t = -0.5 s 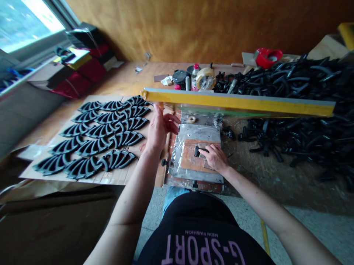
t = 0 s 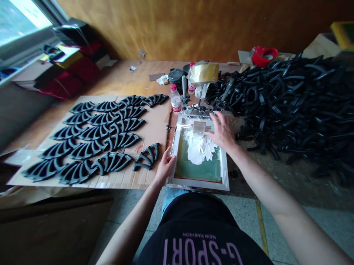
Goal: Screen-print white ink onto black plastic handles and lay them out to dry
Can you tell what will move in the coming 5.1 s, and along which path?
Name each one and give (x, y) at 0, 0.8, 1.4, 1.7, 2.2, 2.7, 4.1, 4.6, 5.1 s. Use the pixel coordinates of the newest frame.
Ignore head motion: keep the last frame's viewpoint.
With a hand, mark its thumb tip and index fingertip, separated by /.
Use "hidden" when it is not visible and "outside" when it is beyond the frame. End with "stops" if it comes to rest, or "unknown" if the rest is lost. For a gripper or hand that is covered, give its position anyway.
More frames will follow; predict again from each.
yellow-edged screen printing frame: (200, 152) (200, 152) (220, 116) (161, 145) stops
ink-covered squeegee: (199, 129) (198, 158) (203, 102) stops
black plastic handle: (141, 166) (141, 166) (141, 166) (141, 166) (125, 169) (126, 163) hidden hidden hidden
black plastic handle: hidden hidden (202, 152) (198, 148) (135, 178) (134, 171) hidden hidden hidden
left hand: (175, 156)/(170, 148) (176, 156)/(172, 151) (152, 109)/(170, 111) (181, 144)/(189, 148) (139, 171)/(147, 175) (139, 168)/(150, 172) (147, 120)/(152, 122) (159, 138)/(160, 141) (244, 135)/(241, 134)
right hand: (209, 131)/(210, 120) (202, 158)/(197, 158) (216, 140)/(219, 141) (202, 151)/(204, 153) (147, 170)/(144, 163) (140, 169)/(144, 164) (160, 132)/(160, 127) (248, 140)/(243, 139) (259, 135)/(254, 133)

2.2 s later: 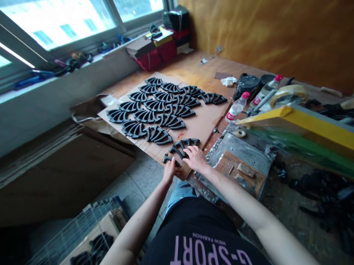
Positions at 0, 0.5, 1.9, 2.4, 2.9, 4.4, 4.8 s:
bunch of black plastic handles: hidden hidden (322, 127) (322, 127) (322, 127) (312, 126) (317, 138)
left hand: (176, 156)/(179, 163) (176, 153)/(181, 161) (200, 115)/(202, 118) (206, 137)/(204, 140) (324, 195)/(314, 189) (302, 113)/(289, 112) (306, 122)/(298, 122)
right hand: (183, 160)/(183, 152) (176, 155)/(180, 151) (209, 132)/(211, 127) (318, 201)/(309, 194) (342, 206)/(332, 198) (342, 116)/(334, 122) (348, 125)/(343, 127)

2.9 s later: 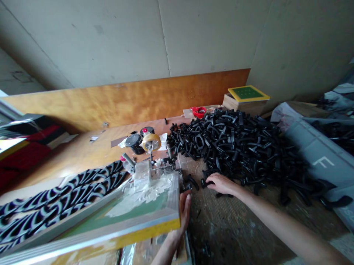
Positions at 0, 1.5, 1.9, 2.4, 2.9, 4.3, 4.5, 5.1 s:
bunch of black plastic handles: (185, 141) (185, 141) (189, 147) (204, 161) (191, 146) (200, 165) (206, 177) (203, 173)
left hand: (189, 197)/(190, 194) (176, 136)/(172, 139) (180, 141)/(179, 142) (199, 147)/(198, 147) (181, 135)/(179, 137) unknown
right hand: (209, 186)/(205, 184) (186, 131)/(188, 134) (188, 135)/(190, 135) (206, 149)/(208, 150) (189, 133)/(191, 132) (194, 146)/(195, 143) (201, 156)/(200, 156) (195, 146)/(192, 146)

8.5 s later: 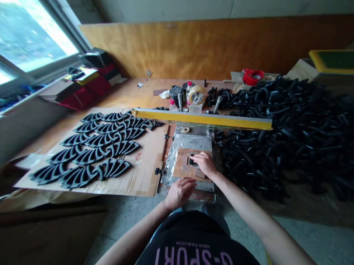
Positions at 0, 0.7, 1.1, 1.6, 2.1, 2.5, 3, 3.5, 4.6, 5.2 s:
yellow-edged screen printing frame: (199, 121) (199, 119) (194, 156) (194, 160) (194, 159) (194, 153) (196, 121) (196, 121) (204, 122) (194, 160)
ink-covered squeegee: (195, 109) (195, 109) (195, 109) (192, 149) (191, 165) (195, 110) (195, 110) (195, 110) (195, 110) (192, 139)
black plastic handle: (195, 160) (197, 160) hidden hidden hidden hidden (189, 157) (157, 155) (154, 160) (154, 160)
black plastic handle: hidden hidden hidden hidden hidden hidden hidden (251, 152) (193, 159) hidden
left hand: (194, 189)/(199, 186) (151, 118)/(162, 120) (158, 148)/(166, 149) (171, 164)/(170, 157) (171, 163)/(170, 158) (154, 143)/(165, 145) (185, 158)/(191, 165) (164, 158)/(161, 160) (156, 120)/(165, 128) (173, 161)/(169, 152)
right hand: (193, 161)/(189, 158) (184, 183)/(182, 171) (224, 154)/(221, 151) (192, 153)/(191, 153) (194, 166)/(192, 168) (212, 123)/(214, 118) (191, 162)/(193, 162) (249, 156)/(247, 151) (186, 169)/(183, 159) (192, 143)/(192, 135)

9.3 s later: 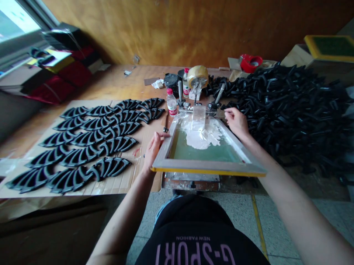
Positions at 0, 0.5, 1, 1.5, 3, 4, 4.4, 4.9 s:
yellow-edged screen printing frame: (202, 144) (209, 110) (209, 110) (209, 110) (196, 151) (213, 118) (203, 108) (203, 108)
ink-covered squeegee: (199, 117) (199, 117) (199, 117) (199, 117) (197, 160) (200, 99) stops
black plastic handle: hidden (190, 153) (142, 166) hidden (146, 162) stops
black plastic handle: hidden hidden (233, 144) (199, 152) hidden (200, 153) (177, 165) (141, 169)
left hand: (157, 133)/(169, 136) (190, 156)/(195, 162) (148, 162)/(150, 170) (158, 136)/(162, 138) (175, 157)/(171, 150) (155, 112)/(167, 112) (185, 163)/(191, 166) (146, 167)/(150, 176)
right hand: (223, 115)/(222, 113) (194, 156)/(195, 156) (234, 143)/(232, 142) (204, 152)/(199, 151) (204, 158)/(199, 161) (208, 145)/(212, 146) (189, 163)/(189, 164) (235, 141)/(232, 142)

